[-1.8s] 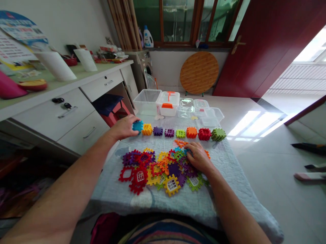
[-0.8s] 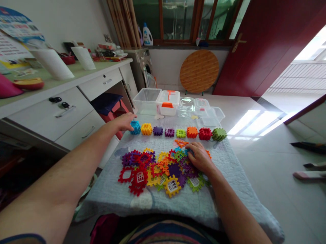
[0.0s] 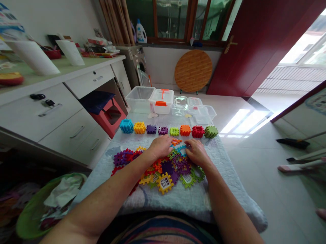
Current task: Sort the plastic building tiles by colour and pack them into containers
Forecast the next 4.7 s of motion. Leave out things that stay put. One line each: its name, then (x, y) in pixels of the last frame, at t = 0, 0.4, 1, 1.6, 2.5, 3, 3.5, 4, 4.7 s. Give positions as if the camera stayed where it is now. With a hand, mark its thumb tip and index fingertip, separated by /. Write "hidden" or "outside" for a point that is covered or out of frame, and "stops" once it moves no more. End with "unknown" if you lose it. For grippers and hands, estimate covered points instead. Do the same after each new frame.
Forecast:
light blue lattice tile: (174, 150) (174, 148) (172, 148) (167, 149) (167, 149) (170, 148) (168, 146) (169, 149) (169, 145)
light blue frame tile: (182, 150) (181, 148) (182, 146) (182, 147) (169, 150) (171, 150) (170, 149) (170, 151) (170, 147)
left hand: (172, 149)/(174, 142) (170, 151)/(175, 145) (170, 154)/(173, 147) (162, 150)/(166, 149) (169, 159)/(169, 139) (172, 155)/(171, 145) (172, 152)/(170, 142) (172, 156)/(168, 146) (174, 151)/(167, 144)
right hand: (187, 149)/(184, 144) (187, 149)/(182, 143) (187, 150)/(182, 147) (181, 152)/(184, 144) (168, 154)/(171, 148) (176, 152)/(171, 148) (181, 146)/(176, 143) (183, 146)/(179, 144) (184, 146)/(180, 144)

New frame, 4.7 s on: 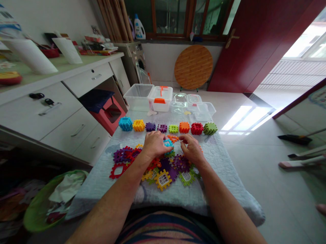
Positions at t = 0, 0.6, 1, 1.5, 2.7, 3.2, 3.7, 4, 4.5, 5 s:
light blue lattice tile: (168, 142) (169, 147) (163, 141) (122, 118) (125, 120) stops
light blue frame tile: (169, 144) (170, 149) (163, 142) (123, 120) (126, 122) hidden hidden hidden hidden hidden
dark purple solid tile: (167, 164) (167, 164) (167, 164) (167, 164) (167, 164) (167, 164) (167, 164) (167, 163) (171, 153) (174, 144)
yellow tile with white window: (163, 180) (163, 180) (163, 180) (163, 180) (163, 180) (163, 180) (163, 180) (163, 180) (168, 161) (181, 149)
red tile with white window: hidden hidden hidden (132, 172) (132, 172) (132, 172) (133, 168) (134, 163) stops
left hand: (172, 148)/(166, 141) (171, 152)/(165, 147) (165, 147)/(162, 137) (124, 122)/(122, 115) (123, 127)/(128, 118) (127, 164)/(132, 139) (140, 177)/(140, 151) (145, 169)/(141, 148) (151, 171)/(151, 156) (136, 155)/(138, 150)
right hand: (183, 143)/(178, 141) (183, 143)/(179, 141) (183, 143)/(179, 141) (184, 142)/(180, 141) (184, 143)/(180, 140) (183, 144)/(179, 141) (179, 147)/(177, 145) (166, 179)/(161, 154) (168, 167)/(161, 154) (185, 152)/(182, 151)

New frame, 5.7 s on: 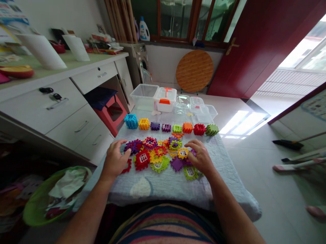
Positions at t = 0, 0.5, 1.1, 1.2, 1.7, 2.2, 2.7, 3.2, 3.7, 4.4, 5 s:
dark purple building tile: (136, 144) (137, 145) (136, 145) (138, 145) (144, 142) (156, 144) (156, 147) (160, 148) (159, 148) (161, 146) (157, 124)
dark purple solid tile: (175, 142) (173, 141) (174, 143) (173, 144) (173, 145) (173, 142) (158, 146) (160, 147) (159, 147) (161, 145) (157, 122)
left hand: (129, 148)/(128, 142) (132, 152)/(131, 142) (140, 148)/(139, 143) (142, 146)/(140, 144) (143, 143)/(141, 144) (151, 144)/(151, 140) (150, 149)/(155, 139) (156, 150)/(163, 147) (155, 146)/(162, 144) (155, 149)/(164, 145) (154, 128)/(156, 123)
right hand: (190, 152)/(183, 148) (175, 140)/(179, 148) (174, 149)/(172, 141) (173, 150)/(173, 141) (171, 151)/(172, 139) (173, 147)/(172, 137) (156, 151)/(160, 143) (186, 139)/(185, 136) (191, 139)/(189, 137) stops

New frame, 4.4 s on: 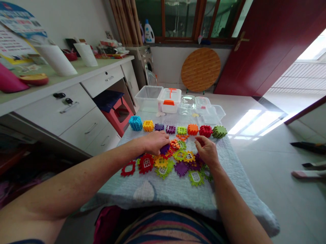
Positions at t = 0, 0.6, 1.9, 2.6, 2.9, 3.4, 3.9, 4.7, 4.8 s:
dark purple building tile: (165, 149) (161, 125) (159, 126) hidden hidden hidden hidden hidden hidden
dark purple solid tile: (165, 148) (161, 124) stops
red building tile: (159, 141) (159, 141) (159, 141) (159, 141) (159, 141) (163, 140) (164, 140) (169, 155) (169, 155)
left hand: (159, 152)/(167, 148) (158, 130)/(160, 125) (141, 143)/(144, 141) (158, 149)/(159, 145) (157, 148)/(157, 150) (159, 145)/(160, 142) (161, 144)/(162, 145) (164, 161)/(169, 155) (165, 160)/(168, 154)
right hand: (196, 141)/(194, 139) (195, 142)/(193, 140) (192, 147)/(189, 146) (192, 147)/(189, 146) (191, 148)/(187, 147) (191, 148)/(187, 147) (191, 148)/(187, 147) (189, 148)/(186, 148) (188, 149)/(185, 148)

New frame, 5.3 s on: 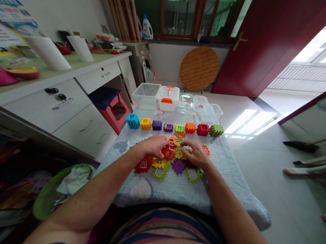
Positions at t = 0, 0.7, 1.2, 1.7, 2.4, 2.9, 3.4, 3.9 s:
red building tile: (168, 152) (172, 150) (174, 150) (171, 152) (203, 126) stops
orange square frame tile: (205, 150) (205, 150) (205, 150) (205, 150) (205, 150) (205, 150) (204, 149) (201, 142)
left hand: (164, 157)/(165, 151) (168, 158)/(168, 149) (151, 137)/(149, 132) (145, 139)/(144, 137) (144, 139)/(143, 137) stops
right hand: (183, 149)/(180, 147) (174, 158)/(174, 145) (172, 157)/(173, 146) (172, 159)/(169, 148) (201, 132)/(199, 124) (205, 131)/(202, 124) (208, 154)/(201, 147) (203, 143)/(201, 137)

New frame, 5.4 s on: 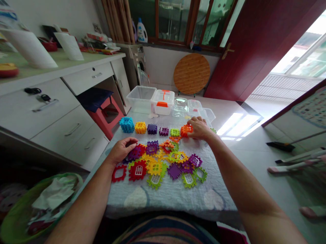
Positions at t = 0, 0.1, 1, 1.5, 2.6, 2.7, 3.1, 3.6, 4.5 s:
green lattice tile: (175, 146) (175, 146) (175, 146) (175, 146) (180, 143) (185, 144) (185, 147) (185, 146) (187, 146)
green frame tile: (200, 174) (200, 174) (200, 174) (200, 174) (200, 174) (200, 174) (200, 174) (200, 174) (201, 162)
right hand: (188, 134)/(187, 127) (188, 134)/(185, 126) (184, 138)/(178, 135) (183, 146)/(177, 141) (182, 143)/(183, 143) (186, 143)/(187, 144) (186, 153)/(185, 144) (183, 150)/(182, 143) (205, 159)/(201, 158)

